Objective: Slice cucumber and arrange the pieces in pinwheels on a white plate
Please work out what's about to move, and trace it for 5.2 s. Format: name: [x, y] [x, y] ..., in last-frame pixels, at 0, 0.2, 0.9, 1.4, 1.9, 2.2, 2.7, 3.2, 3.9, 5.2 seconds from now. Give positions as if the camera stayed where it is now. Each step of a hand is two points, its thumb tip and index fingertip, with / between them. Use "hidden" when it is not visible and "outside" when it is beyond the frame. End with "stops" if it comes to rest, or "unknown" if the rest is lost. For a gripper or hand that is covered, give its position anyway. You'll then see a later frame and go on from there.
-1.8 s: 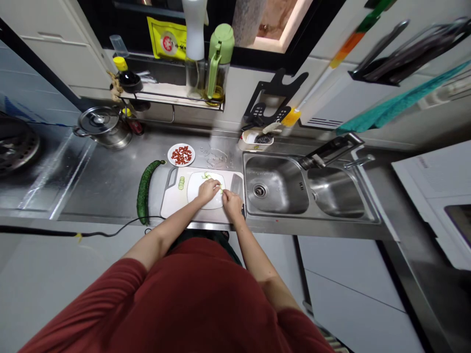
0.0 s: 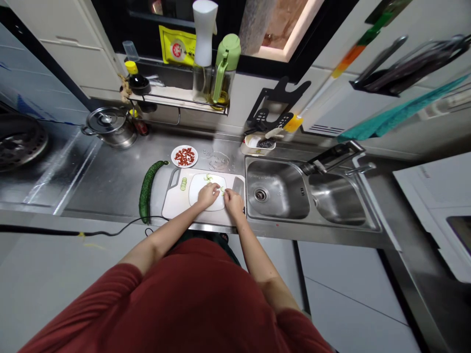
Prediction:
thin cucumber slice: hidden hidden hidden hidden [182, 181] [191, 174] [200, 178] [203, 184] [204, 185] [205, 189]
left hand: [218, 192]/[220, 188] [212, 196]/[214, 193] [183, 190]/[179, 188] [183, 190]/[180, 188] [184, 183]/[182, 182] [191, 175]/[189, 172] [200, 179]/[194, 171] [203, 184]/[199, 174] [198, 183]/[204, 187] [204, 192]/[202, 175]
right hand: [226, 194]/[226, 191] [227, 194]/[226, 191] [223, 196]/[221, 193] [222, 197]/[220, 194] [221, 197]/[218, 195] [216, 188]/[214, 187] [205, 177]/[203, 177] [206, 181]/[205, 184] [209, 181]/[208, 184] [205, 189]/[207, 191]

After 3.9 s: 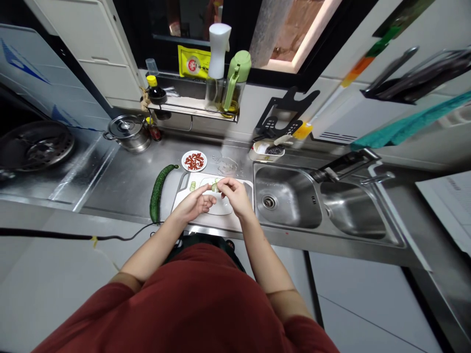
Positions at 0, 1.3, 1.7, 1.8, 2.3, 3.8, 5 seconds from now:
thin cucumber slice: [214, 187] [215, 191] [214, 191] [214, 191] [216, 192] [228, 192] [228, 193]
left hand: [208, 185]/[214, 190] [215, 193]/[212, 178] [215, 195]/[213, 176] [215, 195]/[213, 177] [215, 196]/[215, 177] [225, 196]/[229, 191] [227, 195]/[227, 194]
right hand: [219, 184]/[218, 186] [216, 190]/[217, 193] [216, 191]/[217, 194] [216, 191]/[217, 194] [217, 191]/[218, 192] [232, 194]/[231, 195] [232, 194]/[232, 195]

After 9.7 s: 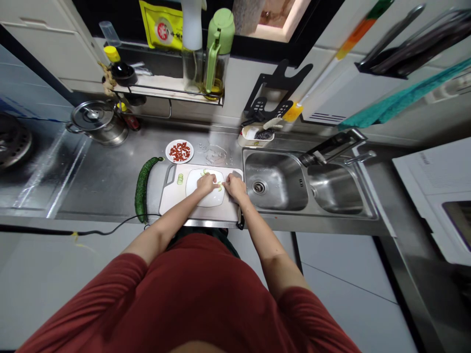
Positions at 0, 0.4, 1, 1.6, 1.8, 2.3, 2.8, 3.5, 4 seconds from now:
left hand: [220, 185]/[214, 183] [218, 186]/[214, 183] [219, 186]/[214, 183] [217, 185]/[214, 182] [214, 180]/[217, 179] [218, 182]/[218, 180] [217, 181]/[218, 180] [196, 194]/[196, 192] [176, 186]/[175, 183]
right hand: [223, 183]/[227, 181] [219, 183]/[226, 181] [223, 183]/[228, 183] [225, 184]/[228, 185] [227, 183]/[229, 183] [225, 184]/[228, 184] [226, 184]/[228, 184] [232, 185]/[232, 186] [223, 191]/[223, 192]

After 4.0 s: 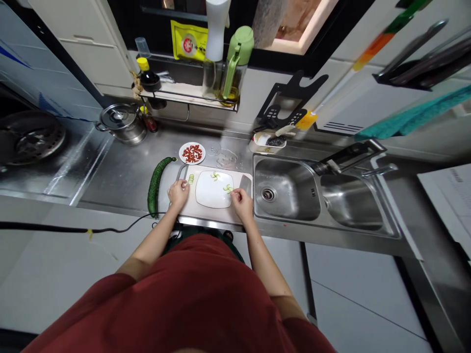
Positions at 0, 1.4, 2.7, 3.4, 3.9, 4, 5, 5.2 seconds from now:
thin cucumber slice: hidden [191, 178] [211, 174] [220, 176] stops
left hand: [187, 185]/[187, 183] [193, 179]/[190, 179] [212, 174]/[210, 172] [218, 177]/[218, 178] [219, 180]/[217, 175] stops
right hand: [233, 193]/[233, 194] [232, 195]/[231, 195] [223, 175]/[221, 178] [224, 181]/[220, 179] stops

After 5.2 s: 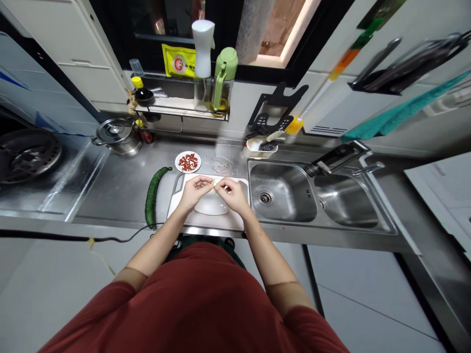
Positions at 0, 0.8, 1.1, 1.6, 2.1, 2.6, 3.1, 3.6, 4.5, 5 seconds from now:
thin cucumber slice: [213, 183] [210, 205] [210, 207] stops
thin cucumber slice: hidden hidden hidden hidden hidden hidden hidden hidden [188, 187] [204, 187]
left hand: [214, 186]/[211, 182] [209, 207]/[209, 200] [207, 208]/[209, 203] [209, 207]/[209, 206] [208, 207]/[207, 207] [207, 207]/[207, 207] [208, 207]/[208, 207] [208, 207]/[208, 206] [187, 191]/[186, 188] [202, 187]/[201, 183]
right hand: [217, 187]/[215, 190] [214, 208]/[212, 210] [213, 208]/[213, 212] [212, 210]/[212, 210] [213, 210]/[211, 209] [211, 212]/[210, 211] [211, 212]/[210, 212] [212, 212]/[210, 210] [217, 207]/[215, 205] [212, 188]/[210, 186]

